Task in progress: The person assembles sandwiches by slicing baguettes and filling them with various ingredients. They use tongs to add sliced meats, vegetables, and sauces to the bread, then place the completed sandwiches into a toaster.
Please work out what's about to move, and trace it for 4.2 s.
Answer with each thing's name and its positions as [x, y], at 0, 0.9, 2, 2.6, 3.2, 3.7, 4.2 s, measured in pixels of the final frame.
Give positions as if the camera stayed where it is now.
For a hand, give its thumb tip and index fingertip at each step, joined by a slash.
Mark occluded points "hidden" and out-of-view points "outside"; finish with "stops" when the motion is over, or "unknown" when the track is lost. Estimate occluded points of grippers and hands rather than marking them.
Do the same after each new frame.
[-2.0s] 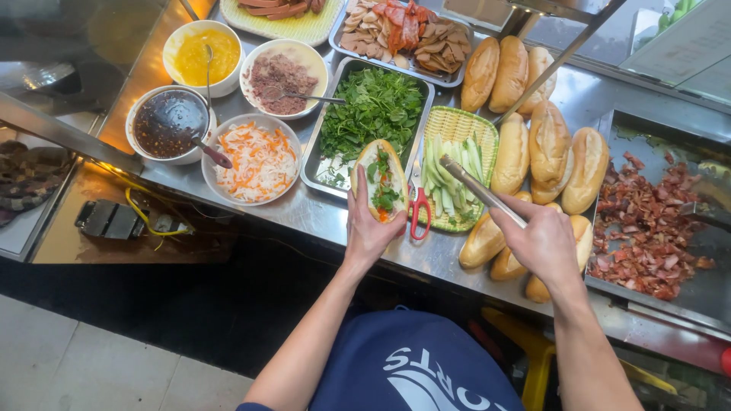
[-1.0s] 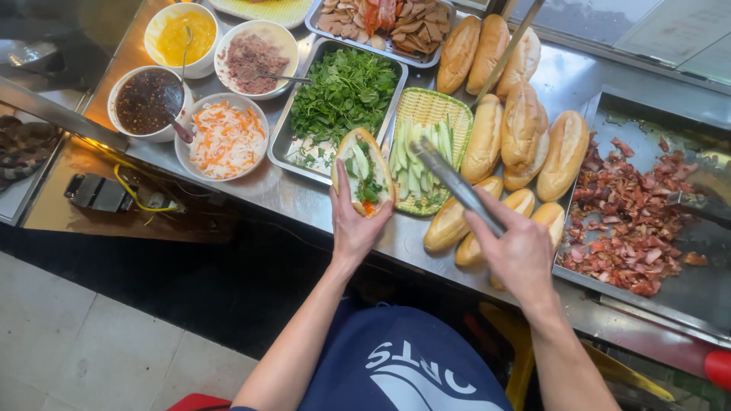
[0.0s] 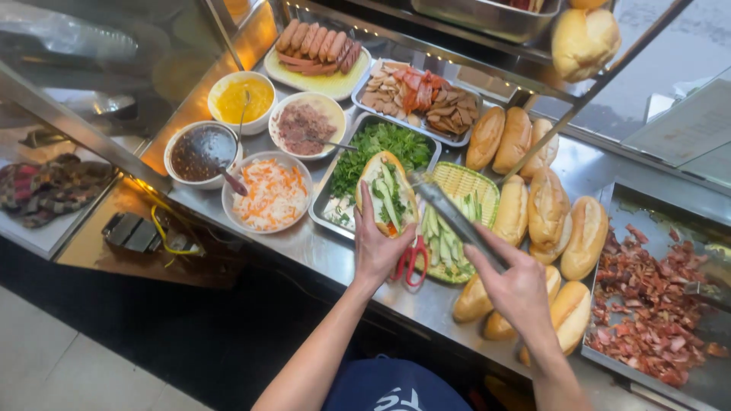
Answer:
baguette sandwich with herbs: [387, 194] [330, 123] [329, 119] [321, 116] [293, 120] [316, 122] [295, 140]
metal tongs: [457, 221] [366, 130] [416, 122] [361, 143] [386, 102] [385, 122] [358, 171]
cucumber strips: [389, 196] [330, 131] [330, 129] [322, 132] hidden hidden hidden
red-edged pork slice: hidden hidden [398, 93] [315, 108] [296, 127] [319, 126] [297, 146]
pale meat slice: hidden hidden hidden hidden [359, 91] [330, 96] [305, 144]
left hand: [413, 232]/[360, 180] [349, 157]/[311, 109] [344, 148]/[306, 105] [343, 148]/[301, 105] [313, 151]/[269, 109] [343, 151]/[289, 109] [335, 172]/[264, 132]
right hand: [460, 256]/[471, 229] [367, 150]/[382, 132] [413, 138]/[424, 127] [369, 156]/[380, 143] [393, 117]/[392, 107] [394, 145]/[403, 127] [376, 197]/[375, 169]

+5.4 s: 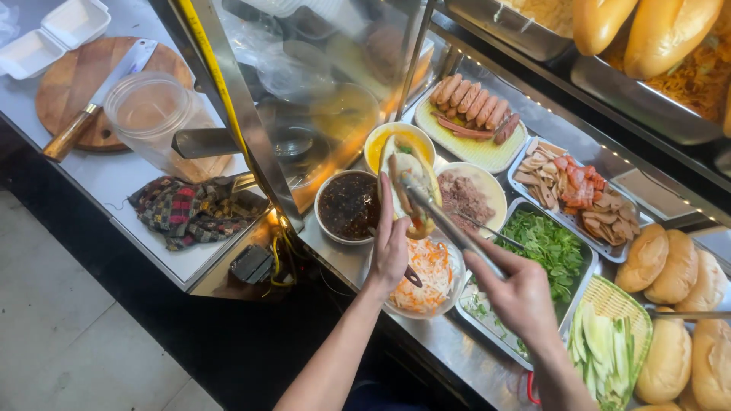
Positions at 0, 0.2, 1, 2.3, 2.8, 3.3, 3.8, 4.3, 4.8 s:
baguette sandwich with herbs: [409, 186] [397, 199] [369, 322] [381, 276] [398, 305] [389, 294] [352, 299] [331, 299] [301, 298]
metal tongs: [451, 228] [448, 246] [445, 261] [443, 332] [453, 298] [474, 315] [462, 299] [508, 303] [526, 318]
sauce ladle with brown handle: [409, 274] [409, 274] [409, 274] [409, 274] [409, 274] [409, 274] [409, 274] [409, 274] [382, 237]
sausage strip: [401, 186] [398, 205] [366, 323] hidden hidden hidden hidden hidden hidden
bunch of pickled carrot and daikon: hidden hidden hidden [381, 282] [401, 309] [392, 291] [354, 296] [334, 297] [303, 295]
left hand: [403, 217]/[383, 174] [399, 242]/[365, 197] [372, 362]/[323, 311] [376, 317]/[346, 261] [390, 354]/[362, 289] [384, 341]/[348, 280] [350, 342]/[314, 287] [325, 342]/[292, 288] [291, 340]/[265, 284]
right hand: [465, 259]/[467, 234] [464, 289]/[472, 261] [473, 316]/[479, 286] [455, 410]/[472, 371] [464, 383]/[480, 343] outside/[516, 381] [467, 356]/[483, 329] [503, 351]/[528, 338] [391, 245]/[400, 232]

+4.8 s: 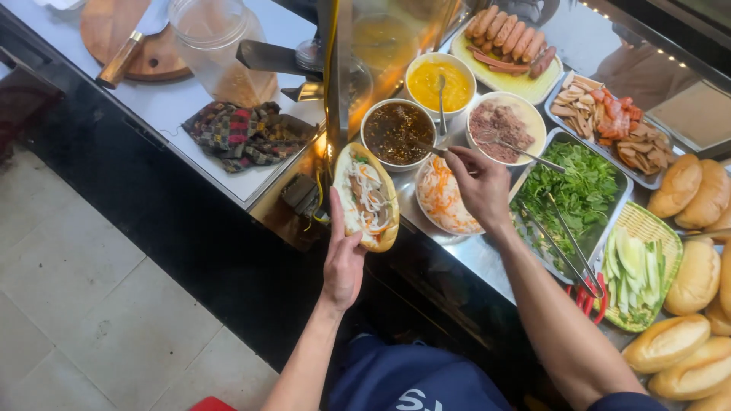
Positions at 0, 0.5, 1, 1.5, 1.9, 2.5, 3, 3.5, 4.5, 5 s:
baguette sandwich with herbs: [367, 196] [368, 179] [383, 136] [391, 140] [386, 137] [386, 168] [545, 206] [538, 222] [530, 196] [559, 217]
metal tongs: [560, 242] [560, 242] [560, 242] [560, 242] [560, 242] [560, 242] [560, 242] [545, 231] [567, 238] [573, 255]
sauce ladle with brown handle: [434, 150] [459, 115] [497, 137] [495, 117] [498, 159] [427, 154] [439, 157] stops
bunch of pickled carrot and daikon: [369, 194] [371, 178] [383, 131] [395, 134] [390, 135] [387, 166] [557, 206] [543, 222] hidden hidden
left hand: [361, 233]/[331, 186] [362, 209]/[339, 164] [378, 161]/[353, 122] [383, 178]/[359, 121] [375, 170]/[348, 117] [377, 205]/[354, 152] [498, 209]/[472, 179] [513, 201]/[531, 194] [514, 174]/[542, 180] [552, 201]/[573, 204]
right hand: [444, 156]/[451, 145] [511, 120]/[506, 118] [566, 143]/[555, 141] [576, 148]/[567, 140] [571, 213]/[568, 197] [446, 178]/[450, 164] [570, 236]/[565, 211] [558, 264]/[577, 254] [580, 269]/[602, 246] [563, 267]/[582, 266]

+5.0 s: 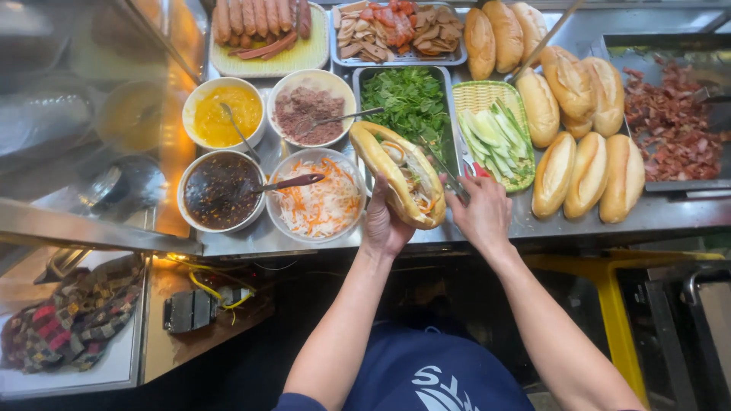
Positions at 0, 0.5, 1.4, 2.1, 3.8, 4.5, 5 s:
baguette sandwich with herbs: [399, 175] [687, 239] [677, 385] hidden hidden hidden hidden
split baguette: [480, 43] [480, 43] [480, 43] [480, 43] [480, 43] [505, 65] [511, 144]
left hand: [379, 172]/[404, 151] [704, 246]/[681, 236] [727, 323]/outside outside [539, 82]/[530, 86] [502, 78]/[493, 69] [501, 152]/[500, 127]
right hand: [444, 195]/[457, 180] [673, 282]/[709, 271] [667, 392]/[667, 400] [678, 370]/[672, 376] unknown

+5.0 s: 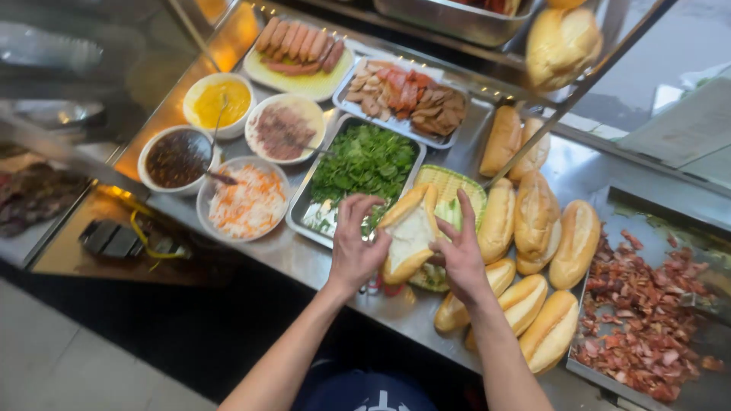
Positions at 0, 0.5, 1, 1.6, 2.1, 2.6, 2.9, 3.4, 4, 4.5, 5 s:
split baguette: [409, 234] [373, 213] [217, 182] [65, 143] [68, 138] [74, 137] [93, 120] [92, 117] [80, 121] [83, 122] [112, 124]
metal pâté spoon: [313, 148] [313, 148] [313, 148] [313, 148] [313, 148] [313, 148] [313, 148] [313, 148] [313, 148] [304, 146] [316, 124]
left hand: [383, 234]/[387, 210] [355, 256]/[367, 216] [217, 199]/[224, 165] [134, 197]/[84, 150] [133, 187]/[87, 146] [135, 184]/[92, 145] [154, 169]/[109, 121] [156, 179]/[104, 114] [143, 183]/[94, 123] [147, 179]/[100, 127] [169, 177]/[128, 125]
right hand: [432, 246]/[459, 196] [368, 246]/[382, 193] [261, 208]/[281, 150] [200, 139]/[216, 118] [209, 100]/[212, 97] [220, 106]/[215, 107] [200, 110]/[197, 106] [206, 104]/[201, 105] [196, 154]/[187, 145] [301, 159]/[312, 126] [310, 129]/[312, 129]

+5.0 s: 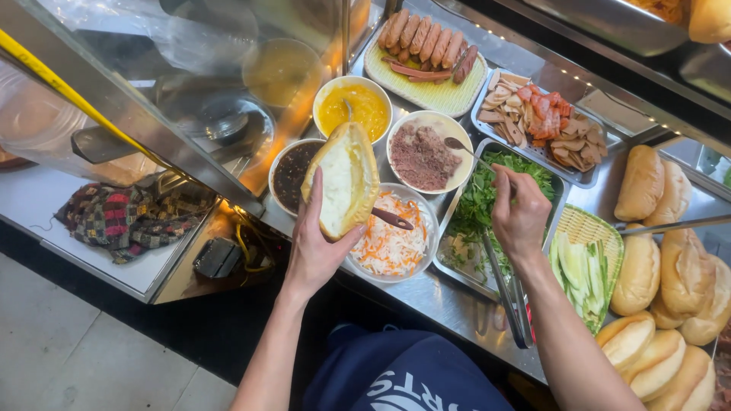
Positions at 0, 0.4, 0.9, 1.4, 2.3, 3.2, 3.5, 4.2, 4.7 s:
metal tongs: [509, 292] [509, 292] [509, 292] [509, 292] [509, 292] [590, 306] [649, 343] outside outside
split baguette: [343, 180] [343, 183] [353, 185] [369, 162] [341, 158] [491, 239] [533, 292] [593, 310] [534, 298]
metal pâté spoon: [477, 159] [450, 186] [469, 183] [436, 244] [455, 232] [419, 173] stops
cucumber slice: hidden hidden hidden hidden hidden hidden hidden [603, 297] [545, 283]
left hand: [363, 229]/[317, 163] [363, 232]/[318, 166] [369, 233]/[328, 165] [381, 218]/[342, 138] [351, 219]/[324, 150] [476, 293]/[470, 221] [534, 340]/[510, 266] [607, 355]/[562, 287] [551, 346]/[501, 282]
right hand: [496, 175]/[489, 171] [464, 199]/[457, 195] [495, 183]/[477, 184] [447, 261]/[439, 246] [463, 241]/[450, 230] [559, 323]/[574, 311] [604, 347]/[607, 321] [669, 403]/[668, 371] [664, 398]/[663, 369]

